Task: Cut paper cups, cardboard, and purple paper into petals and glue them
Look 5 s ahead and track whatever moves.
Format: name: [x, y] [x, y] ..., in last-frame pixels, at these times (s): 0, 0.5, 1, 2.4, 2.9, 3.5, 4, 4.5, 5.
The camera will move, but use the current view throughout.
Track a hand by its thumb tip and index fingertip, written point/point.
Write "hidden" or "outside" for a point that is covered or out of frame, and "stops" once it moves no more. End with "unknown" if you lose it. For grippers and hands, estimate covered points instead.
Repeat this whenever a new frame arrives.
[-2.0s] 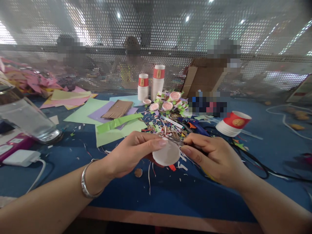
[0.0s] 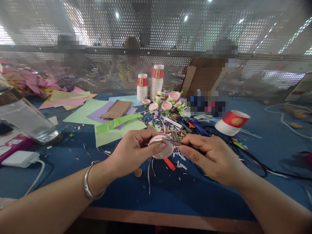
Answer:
white paper cup base: [160, 148] [163, 150] [165, 151] [163, 155] [163, 154] [158, 149] [162, 155] [165, 158] [157, 138]
small metal snips: [178, 143] [179, 144] [180, 147] [178, 149] [179, 149] [183, 136] [177, 142] [178, 140] [176, 138]
left hand: [167, 145]/[168, 141] [172, 146]/[173, 145] [174, 150]/[177, 146] [172, 153]/[172, 155] [174, 153]/[175, 153] [169, 145]/[168, 145] [169, 144]/[168, 149] [172, 148]/[169, 154] [159, 143]/[162, 138]
right hand: [179, 147]/[185, 158] [179, 148]/[188, 160] [178, 152]/[184, 160] [176, 154]/[184, 162] [177, 155]/[184, 163] [181, 137]/[184, 148] [169, 149]/[174, 152] [171, 147]/[176, 152] [174, 141]/[180, 150]

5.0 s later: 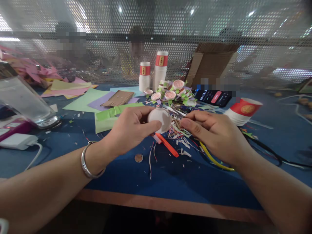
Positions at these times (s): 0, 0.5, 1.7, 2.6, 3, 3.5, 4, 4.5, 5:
white paper cup base: [159, 120] [155, 118] [152, 120] [152, 129] [156, 130] [162, 135] [164, 142] [159, 127] [155, 122]
small metal snips: [181, 118] [177, 121] [177, 124] [177, 126] [178, 125] [180, 124] [182, 125] [179, 119] [180, 123]
left hand: [162, 125]/[165, 121] [154, 121]/[158, 122] [158, 116]/[159, 122] [161, 127]/[159, 135] [165, 126]/[163, 135] [172, 132]/[168, 138] [177, 139]/[176, 144] [168, 124]/[165, 124] [169, 121]/[164, 120]
right hand: [179, 120]/[185, 133] [175, 124]/[185, 137] [177, 126]/[185, 141] [177, 130]/[185, 144] [178, 129]/[187, 142] [170, 132]/[179, 136] [172, 137]/[178, 142] [177, 122]/[179, 132] [176, 128]/[180, 132]

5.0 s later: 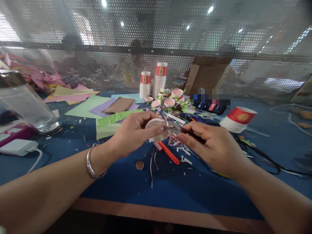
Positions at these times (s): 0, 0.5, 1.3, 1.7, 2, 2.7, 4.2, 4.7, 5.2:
white paper cup base: [156, 129] [161, 133] [165, 139] [169, 141] [169, 142] [170, 143] [166, 133] [165, 134] [168, 134]
small metal snips: [180, 130] [181, 132] [184, 133] [185, 133] [186, 133] [184, 132] [182, 134] [185, 124] [182, 124]
left hand: [170, 128]/[165, 127] [173, 130]/[168, 131] [176, 135]/[171, 136] [179, 137]/[171, 137] [179, 137]/[170, 137] [180, 136]/[171, 138] [171, 136]/[171, 136] [173, 133]/[170, 128] [174, 140]/[170, 123]
right hand: [177, 135]/[180, 139] [176, 137]/[179, 140] [179, 140]/[186, 147] [181, 140]/[188, 148] [182, 140]/[190, 149] [182, 137]/[189, 149] [178, 140]/[185, 147] [184, 124]/[189, 138] [175, 133]/[177, 136]

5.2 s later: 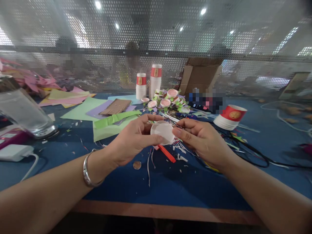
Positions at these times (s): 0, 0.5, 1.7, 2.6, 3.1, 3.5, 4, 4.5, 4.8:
white paper cup base: [163, 133] [165, 141] [151, 129] [152, 131] [157, 131] [158, 132] [158, 135] [160, 136] [161, 138]
small metal snips: [175, 124] [176, 125] [173, 132] [174, 131] [176, 130] stops
left hand: [168, 139]/[165, 123] [169, 140]/[165, 130] [155, 130]/[156, 124] [154, 131]/[158, 128] [160, 128]/[158, 121] [160, 130]/[159, 124] [162, 126]/[158, 123] [163, 127]/[156, 124] [166, 130]/[156, 123]
right hand: [170, 132]/[172, 135] [171, 132]/[170, 135] [169, 135]/[174, 143] [170, 134]/[181, 145] [174, 131]/[184, 141] [173, 133]/[181, 140] [172, 134]/[182, 143] stops

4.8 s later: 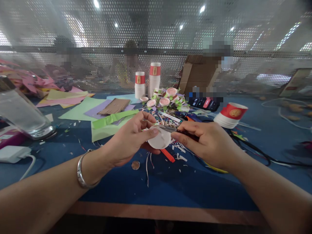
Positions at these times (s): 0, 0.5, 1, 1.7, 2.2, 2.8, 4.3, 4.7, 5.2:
white paper cup base: [159, 137] [159, 138] [158, 136] [163, 149] [165, 153] [157, 139] [168, 136] [169, 134] [163, 128]
small metal snips: [176, 131] [177, 131] [178, 128] [175, 128] [179, 126] [173, 130] [182, 122] [182, 118] [178, 121]
left hand: [164, 129]/[154, 122] [163, 130]/[155, 122] [163, 128]/[156, 124] [173, 137]/[164, 137] [174, 140]/[167, 139] [169, 146]/[161, 130] [166, 130]/[170, 132] [176, 160]/[168, 112] [173, 145]/[166, 118]
right hand: [172, 134]/[181, 143] [172, 134]/[184, 144] [172, 130]/[182, 139] [164, 139]/[170, 140] [167, 138]/[177, 144] [163, 136]/[167, 139] [171, 128]/[172, 133] [175, 124]/[175, 130] [172, 127]/[172, 132]

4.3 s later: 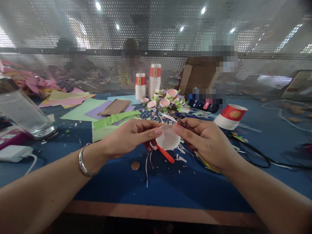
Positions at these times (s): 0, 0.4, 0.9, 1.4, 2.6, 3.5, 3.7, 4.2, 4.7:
white paper cup base: [168, 137] [169, 134] [163, 129] [152, 121] [152, 124] [151, 123] [151, 123] [154, 129] [153, 131]
small metal snips: [181, 124] [182, 119] [178, 122] [174, 127] [172, 130] stops
left hand: [166, 130]/[170, 133] [175, 161]/[168, 113] [172, 146]/[165, 119] [159, 133]/[156, 113] [156, 138]/[155, 117] [156, 138]/[154, 115] [156, 138]/[154, 116] [157, 141]/[161, 122] [153, 141]/[164, 125]
right hand: [170, 129]/[172, 134] [174, 125]/[175, 131] [171, 128]/[172, 133] [169, 129]/[176, 138] [171, 132]/[178, 144] [171, 131]/[180, 144] [171, 131]/[180, 142] [171, 132]/[178, 142] [170, 133]/[178, 144]

